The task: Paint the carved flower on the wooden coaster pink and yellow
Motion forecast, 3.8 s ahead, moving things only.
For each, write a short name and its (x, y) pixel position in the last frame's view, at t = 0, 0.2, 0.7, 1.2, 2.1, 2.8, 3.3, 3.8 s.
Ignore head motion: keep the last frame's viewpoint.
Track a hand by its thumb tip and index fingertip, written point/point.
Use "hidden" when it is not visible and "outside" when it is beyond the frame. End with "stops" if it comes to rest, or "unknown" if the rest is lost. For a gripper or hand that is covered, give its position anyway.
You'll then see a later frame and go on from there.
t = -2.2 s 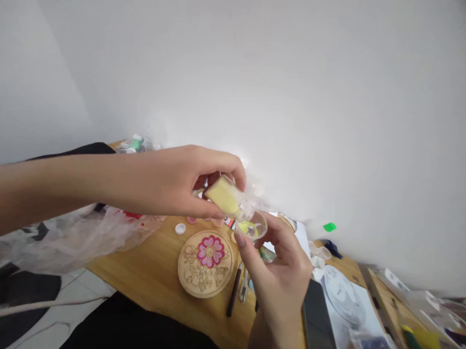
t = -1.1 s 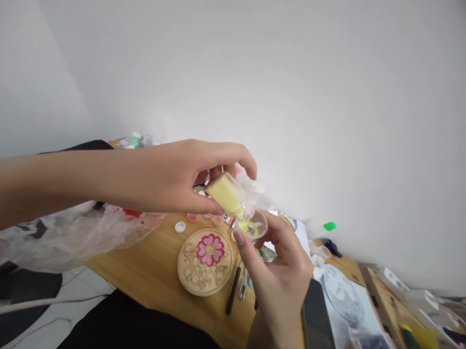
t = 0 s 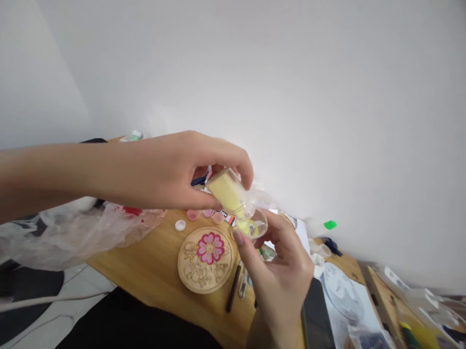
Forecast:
small glass jar of yellow powder: (229, 192) (230, 192) (218, 199) (201, 211) (171, 227) (150, 199) (192, 198) (205, 205)
clear plastic cup with yellow powder: (252, 225) (252, 225) (248, 221) (236, 214) (211, 207) (179, 229) hidden hidden
white jar lid: (180, 225) (180, 225) (180, 225) (180, 225) (180, 225) (163, 198) (209, 204) (222, 202)
left hand: (230, 197)/(239, 193) (228, 194)/(244, 183) (222, 215)/(228, 195) (213, 228)/(210, 214) (182, 229)/(186, 222) (164, 198)/(170, 197) (210, 212)/(213, 203) (224, 217)/(223, 208)
right hand: (240, 228)/(250, 217) (239, 228)/(251, 216) (235, 227)/(246, 212) (225, 220)/(231, 207) (202, 214)/(209, 201) (181, 237)/(180, 231) (206, 215)/(213, 201) (228, 218)/(218, 214)

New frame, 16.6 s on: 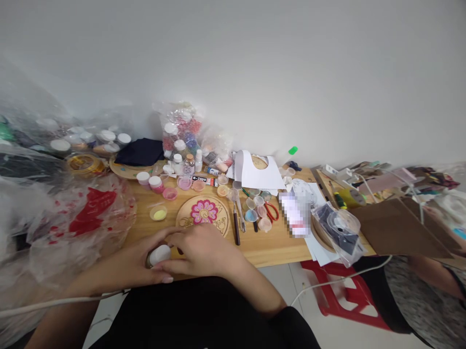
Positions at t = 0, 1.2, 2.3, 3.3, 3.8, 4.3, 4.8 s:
small glass jar of yellow powder: (154, 259) (153, 260) (235, 181) (213, 188) stops
white jar lid: (159, 255) (158, 256) (242, 179) (213, 185) stops
left hand: (171, 276)/(183, 232) (178, 272)/(187, 229) (165, 246)/(170, 241) (165, 241)/(177, 230) (145, 211)/(149, 207) (160, 210)/(154, 205) (182, 210)/(174, 206)
right hand: (155, 273)/(165, 251) (153, 269)/(159, 253) (240, 184)/(239, 178) (215, 190)/(211, 184) (220, 189)/(215, 180) (225, 188)/(220, 188) (216, 190)/(217, 201)

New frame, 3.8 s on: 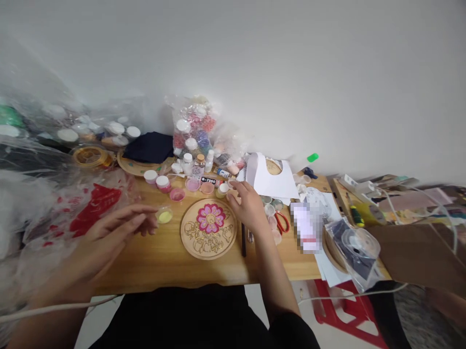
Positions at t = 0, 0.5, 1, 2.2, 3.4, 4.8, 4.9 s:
clear plastic cup with yellow powder: (165, 216) (165, 216) hidden (163, 215) (179, 194) (191, 209) (191, 210)
left hand: (150, 220)/(155, 213) (166, 218)/(160, 211) (189, 219)/(181, 212) (170, 220)/(162, 199) (185, 198)/(179, 180) (193, 213)/(198, 198) (193, 212)/(197, 199)
right hand: (230, 194)/(225, 184) (236, 195)/(230, 193) (226, 197)/(226, 208) (237, 204)/(229, 209) (241, 189)/(237, 184) (213, 176)/(215, 176) (216, 175)/(216, 173)

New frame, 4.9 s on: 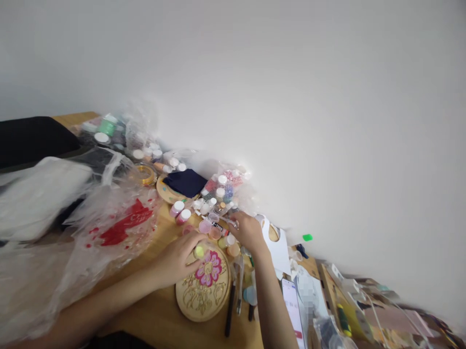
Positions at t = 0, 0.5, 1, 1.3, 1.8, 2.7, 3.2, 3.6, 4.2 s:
clear plastic cup with yellow powder: (199, 251) (200, 250) (199, 249) (200, 249) (200, 246) (217, 232) (242, 233) (246, 284) (235, 312)
clear plastic pipette: (223, 219) (219, 216) (210, 206) (209, 209) (210, 208) (265, 226) (285, 241) (261, 279) (253, 311)
left hand: (201, 255)/(208, 242) (200, 254)/(207, 242) (198, 252)/(208, 239) (198, 252)/(207, 238) (198, 251)/(204, 238) (221, 238)/(218, 223) (247, 240)/(247, 215) (238, 282)/(260, 268) (225, 308)/(257, 307)
right hand: (229, 224)/(228, 222) (225, 220)/(220, 215) (210, 209)/(206, 205) (207, 209)/(205, 208) (209, 210)/(207, 207) (296, 234)/(291, 230) (332, 251)/(324, 249) (301, 232)/(296, 229) (221, 209)/(218, 207)

